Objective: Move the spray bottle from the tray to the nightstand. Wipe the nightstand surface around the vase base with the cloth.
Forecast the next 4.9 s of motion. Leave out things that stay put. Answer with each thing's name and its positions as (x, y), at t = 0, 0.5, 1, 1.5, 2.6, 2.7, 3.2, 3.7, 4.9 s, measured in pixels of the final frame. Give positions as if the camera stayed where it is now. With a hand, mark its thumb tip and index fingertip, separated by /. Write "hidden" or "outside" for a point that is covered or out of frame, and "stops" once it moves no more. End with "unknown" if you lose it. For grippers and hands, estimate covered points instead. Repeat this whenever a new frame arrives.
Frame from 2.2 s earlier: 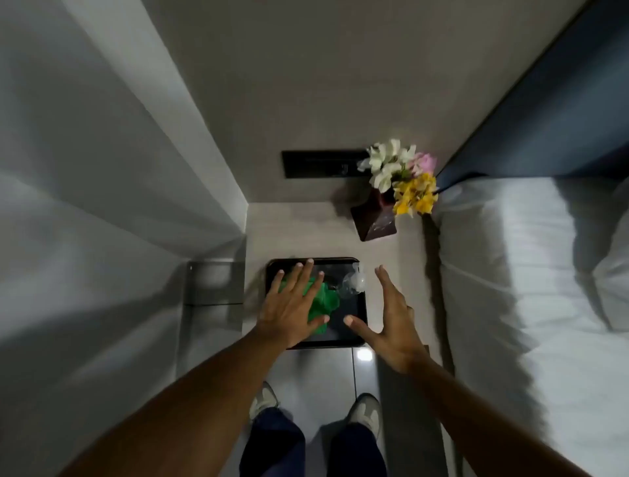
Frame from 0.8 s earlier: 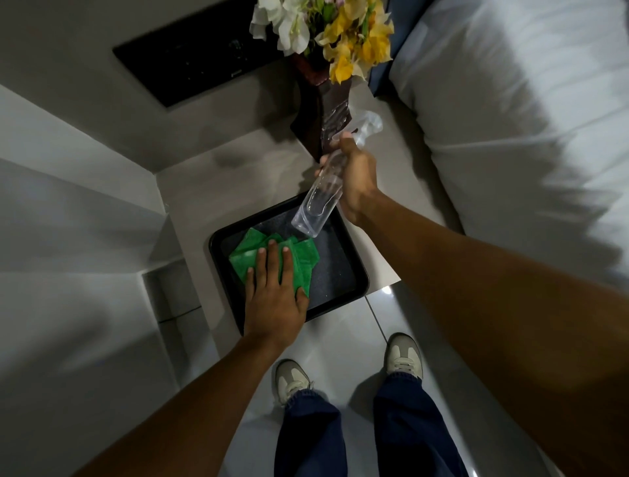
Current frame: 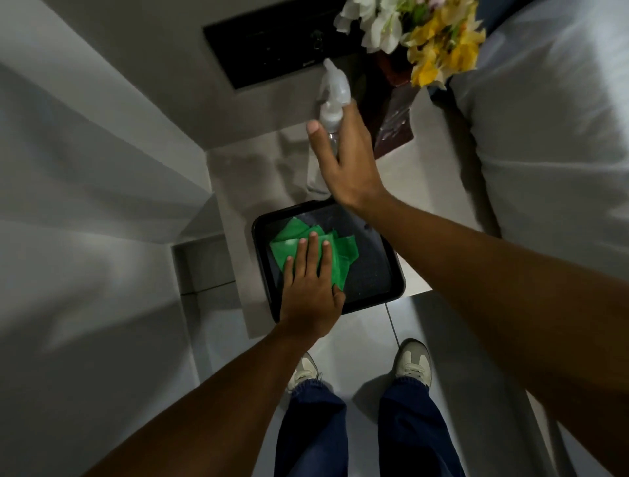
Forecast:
clear spray bottle: (327, 136) (300, 147) (302, 160) stops
green cloth: (314, 252) (314, 252) (314, 252) (314, 252) (441, 147) (436, 141) (409, 126) (400, 127) (428, 109)
left hand: (333, 287)/(322, 244) (335, 290)/(320, 246) (302, 276)/(289, 248) (297, 271)/(289, 250) (388, 137)/(428, 64) (391, 111)/(436, 30) (387, 98)/(435, 30) (385, 105)/(432, 34) (378, 87)/(427, 28)
right hand: (316, 126)/(325, 118) (283, 157)/(295, 141) (302, 276)/(299, 228) (312, 286)/(307, 243) (429, 154)/(443, 147) (421, 144)/(441, 137) (381, 141)/(411, 132) (362, 139)/(396, 129) (401, 105)/(431, 106)

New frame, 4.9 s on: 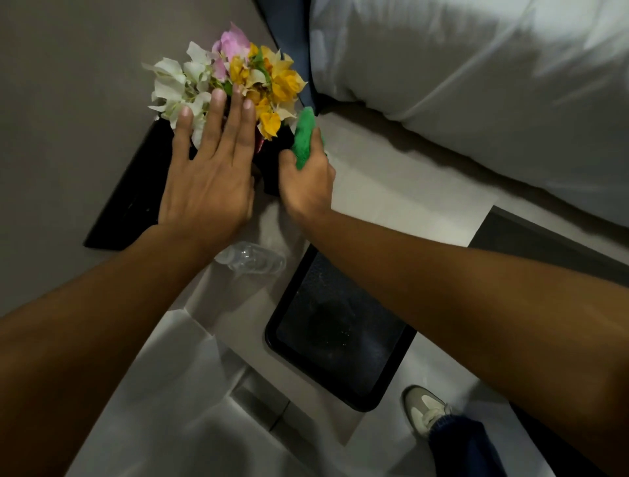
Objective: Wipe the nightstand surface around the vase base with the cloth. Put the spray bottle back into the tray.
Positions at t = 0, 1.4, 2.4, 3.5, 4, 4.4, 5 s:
green cloth: (305, 136) (302, 140) (316, 159) (306, 169) (311, 191) (327, 321) (343, 325)
left hand: (247, 161)/(236, 93) (253, 175)/(237, 95) (248, 180)/(240, 101) (244, 208)/(234, 120) (245, 207)/(230, 123) (255, 230)/(233, 149) (373, 370)/(334, 343)
right hand: (282, 151)/(310, 127) (287, 171)/(309, 133) (323, 188)/(332, 151) (307, 189)/(318, 160) (321, 210)/(306, 168) (372, 353)/(325, 319) (333, 282)/(310, 267)

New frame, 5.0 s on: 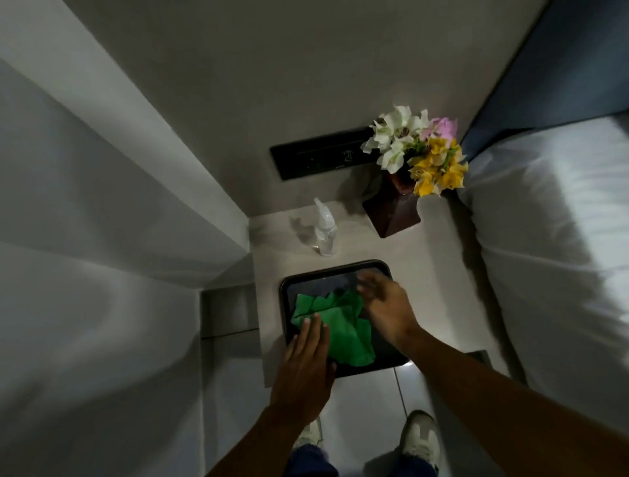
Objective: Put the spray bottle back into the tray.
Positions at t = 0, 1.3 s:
clear spray bottle: (324, 230) (388, 293)
left hand: (335, 363)/(323, 328) (346, 355)/(335, 327)
right hand: (362, 296)/(356, 275) (377, 309)/(391, 290)

